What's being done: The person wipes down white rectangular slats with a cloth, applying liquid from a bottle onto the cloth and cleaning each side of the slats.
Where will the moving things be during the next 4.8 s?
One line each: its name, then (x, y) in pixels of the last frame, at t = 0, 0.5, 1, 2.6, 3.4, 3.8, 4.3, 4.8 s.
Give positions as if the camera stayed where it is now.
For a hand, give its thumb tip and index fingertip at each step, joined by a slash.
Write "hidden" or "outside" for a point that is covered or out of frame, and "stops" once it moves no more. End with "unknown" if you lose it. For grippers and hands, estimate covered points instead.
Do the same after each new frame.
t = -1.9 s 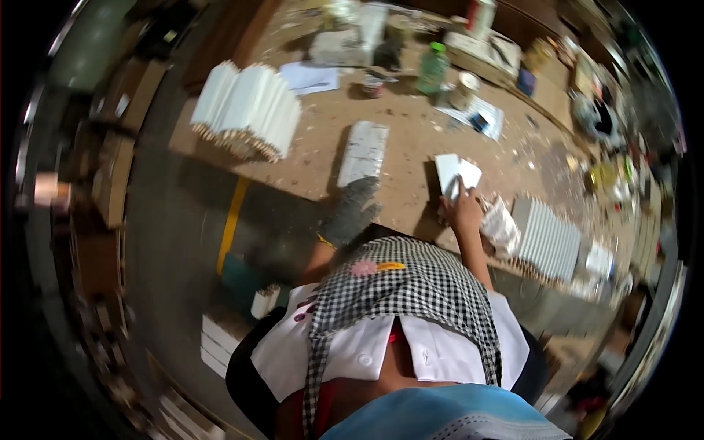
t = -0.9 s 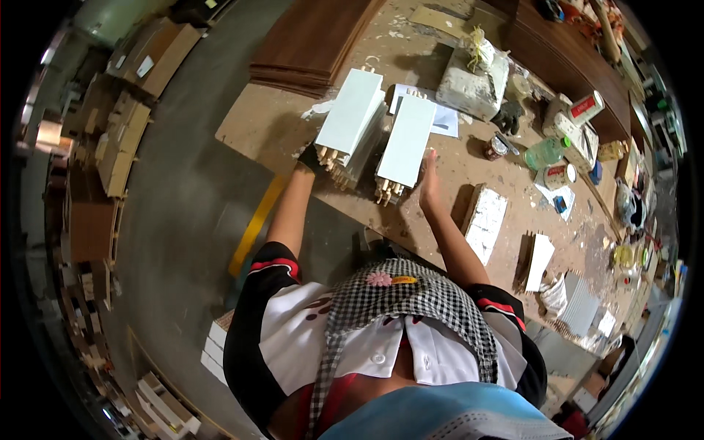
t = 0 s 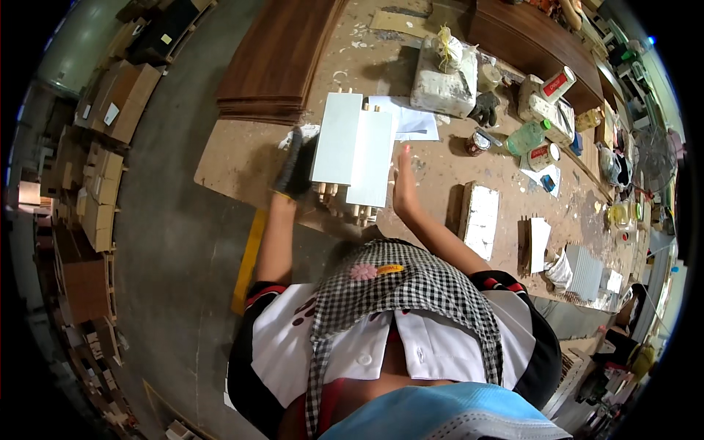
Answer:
white cloth: (559, 271) (559, 271) (559, 271) (559, 271) (553, 269) (516, 216) (490, 195) (528, 179)
white slat with dowels: (539, 243) (539, 243) (539, 243) (547, 237) (529, 225) (488, 227) stops
left hand: (313, 146)/(320, 131) (316, 121)/(333, 124) (312, 155)/(324, 144) (474, 253)/(478, 241) (515, 252)/(512, 218) (482, 249)/(461, 224) (477, 250)/(447, 225) (457, 237)/(462, 228)
right hand: (404, 147)/(384, 148) (422, 128)/(407, 130) (393, 142)/(370, 146) (526, 248)/(547, 244) (553, 255)/(552, 250) (503, 217)/(505, 201) (490, 195)/(489, 186) (531, 163)/(525, 159)

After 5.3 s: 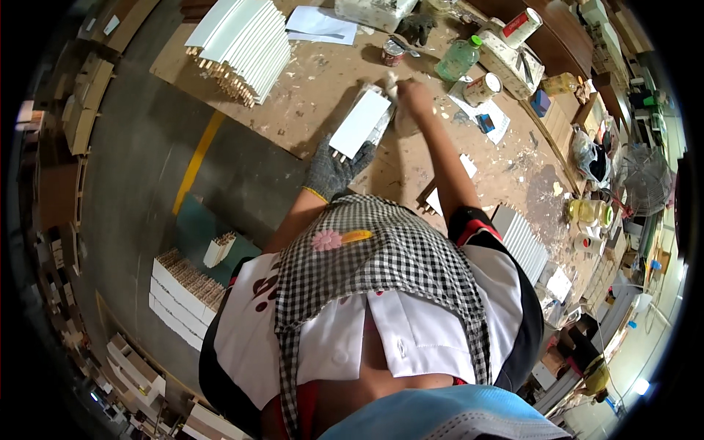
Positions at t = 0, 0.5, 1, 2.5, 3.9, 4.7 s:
white cloth: (394, 97) (371, 157) (430, 169) stops
small blue sanding block: (485, 122) (485, 122) (480, 120) (365, 130) (416, 97) (379, 76)
left hand: (330, 131)/(356, 131) (328, 132)/(356, 134) (331, 124)/(346, 128) (335, 120)/(350, 120) (336, 119)/(347, 121) (349, 141)/(322, 111)
right hand: (391, 90)/(397, 90) (387, 169)/(378, 153) (483, 123)/(487, 113) (385, 143)/(364, 120) (419, 106)/(423, 89) (391, 80)/(376, 69)

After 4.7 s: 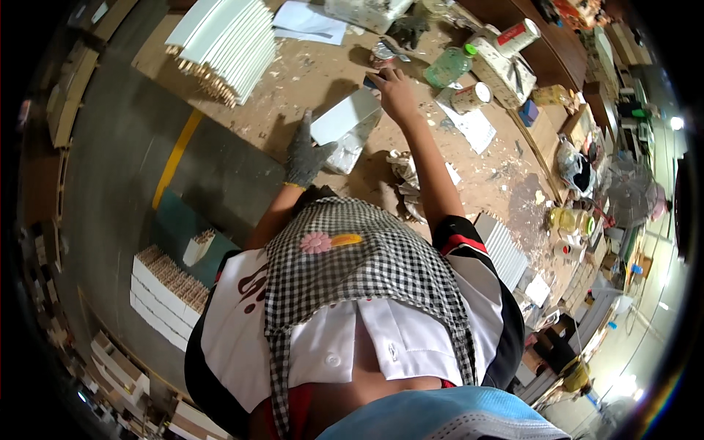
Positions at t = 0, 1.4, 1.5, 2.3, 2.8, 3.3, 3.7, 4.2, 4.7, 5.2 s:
white cloth: (408, 181) (458, 154) (492, 168) (457, 247) (458, 243) (456, 173) (363, 122) (386, 107) (462, 50) (502, 90)
green plastic bottle: (450, 66) (450, 66) (450, 66) (450, 66) (450, 66) (450, 66) (450, 66) (450, 66) (444, 69) (475, 51)
small blue sanding block: (372, 81) (462, 137) stops
white slat with dowels: (344, 117) (420, 171) (383, 148) (291, 97) stops
white slat with dowels: (451, 176) (451, 176) (451, 176) (457, 199) (437, 181) (376, 142) (351, 139) (356, 131) (362, 129) (366, 130)
left hand: (335, 146)/(309, 113) (374, 192)/(392, 178) (351, 163)/(358, 145) (419, 221)/(436, 197) (389, 173)/(405, 143) (349, 169)/(343, 129) (349, 163)/(320, 123) (352, 165)/(324, 127) (346, 164)/(322, 128) (340, 164)/(319, 127)
right hand: (384, 86)/(370, 73) (467, 143)/(451, 144) (514, 165)/(502, 159) (468, 242)/(466, 229) (475, 235)/(465, 223) (466, 158)/(470, 147) (369, 125)/(369, 118) (379, 118)/(378, 106) (454, 53)/(464, 40) (529, 83)/(531, 83)

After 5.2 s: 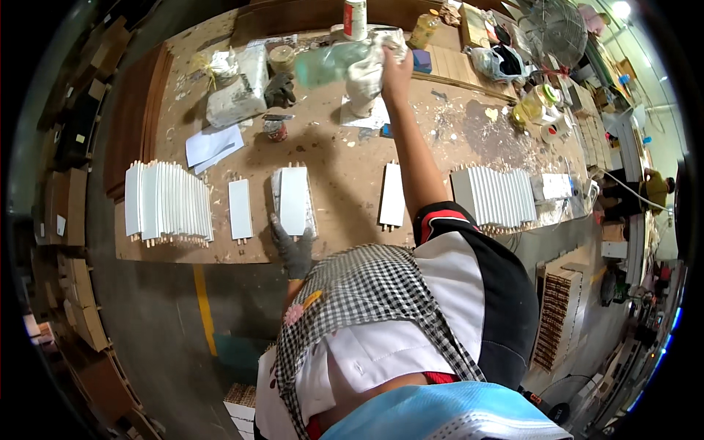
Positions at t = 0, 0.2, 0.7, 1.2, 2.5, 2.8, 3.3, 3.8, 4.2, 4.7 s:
white cloth: (368, 75) (379, 86) (323, 103) (269, 208) (257, 228) (273, 168) (336, 216) stops
green plastic bottle: (328, 65) (357, 41) (330, 102) (324, 96) stops
small blue sanding block: (386, 131) (386, 131) (386, 131) (386, 131) (386, 131) (386, 131) (386, 131) (363, 131) (306, 169) (304, 164)
white slat with dowels: (294, 200) (292, 203) (288, 204) (283, 214) (276, 208) (275, 212) (283, 207) stops
left hand: (310, 232)/(273, 217) (309, 233)/(273, 219) (311, 230)/(273, 219) (312, 225)/(289, 216) (278, 218)/(284, 208) (273, 232)/(287, 220) (291, 227)/(298, 221) (278, 226)/(278, 220) stops
right hand: (383, 47)/(387, 44) (381, 55)/(372, 50) (324, 77)/(325, 62) (315, 207)/(295, 195) (294, 226)/(280, 216) (300, 146)/(300, 140) (348, 185)/(351, 181) (366, 140)/(363, 127) (316, 170)/(305, 160) (313, 167)/(303, 155)

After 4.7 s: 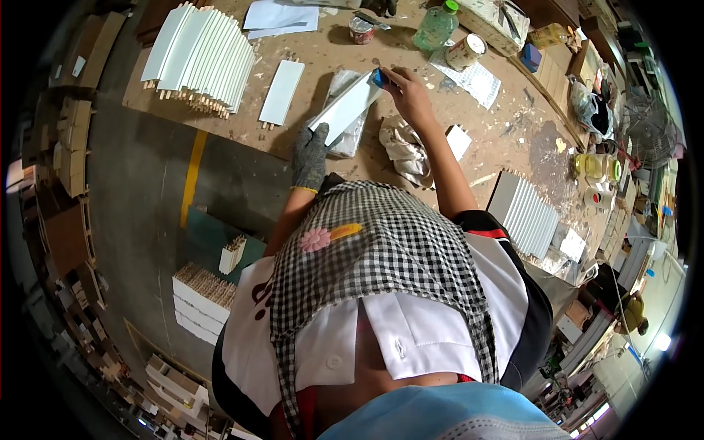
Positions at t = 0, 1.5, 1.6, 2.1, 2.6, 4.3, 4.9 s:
white cloth: (405, 150) (405, 150) (405, 150) (405, 150) (413, 148) (394, 120) (496, 151)
small blue sanding block: (381, 78) (380, 77) (376, 79) (409, 79) (477, 91) stops
white slat with dowels: (345, 108) (338, 110) (340, 110) (339, 109) (334, 106) (405, 126) (286, 85)
left hand: (324, 125)/(324, 121) (321, 130)/(323, 127) (323, 130)/(325, 128) (319, 127)/(321, 124) (308, 122)/(316, 120) (382, 169)/(393, 141) (293, 110)/(269, 88)
right hand: (386, 86)/(383, 69) (378, 84)/(383, 71) (376, 86)/(382, 72) (405, 85)/(413, 76) (414, 134)/(419, 118) (445, 93)/(426, 85) (541, 136)/(523, 136)

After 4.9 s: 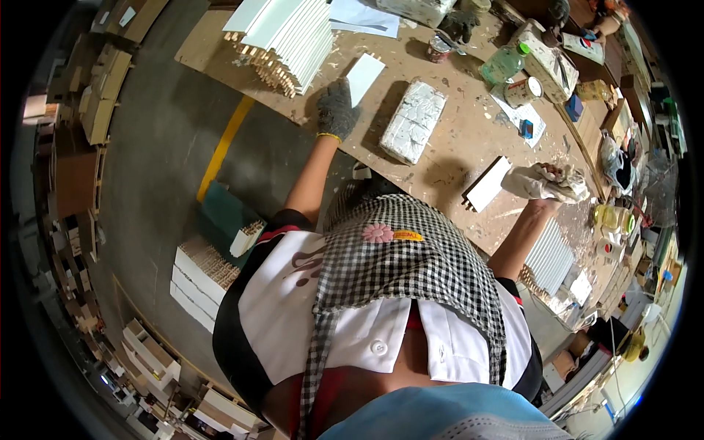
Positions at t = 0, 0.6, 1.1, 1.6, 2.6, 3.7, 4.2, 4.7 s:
white cloth: (547, 183) (526, 235) (525, 201) (415, 102) (473, 125) (515, 239) (424, 147) (427, 128)
white slat with dowels: (488, 184) (486, 178) (444, 127) (402, 127) (375, 85) (362, 77) stops
white slat with dowels: hidden hidden hidden hidden hidden (527, 217) (426, 110) (419, 116)
left hand: (360, 106)/(342, 78) (477, 207)/(493, 183) (432, 125)/(450, 119) (405, 142)/(410, 130) (380, 118)/(355, 94) (400, 127)/(399, 110) (383, 130)/(381, 118) (416, 146)/(402, 116)
right hand: (577, 180)/(563, 177) (543, 236)/(538, 222) (529, 186)/(521, 179) (419, 111)/(414, 97) (479, 116)/(475, 118) (518, 233)/(517, 241) (425, 137)/(422, 139) (440, 137)/(439, 124)

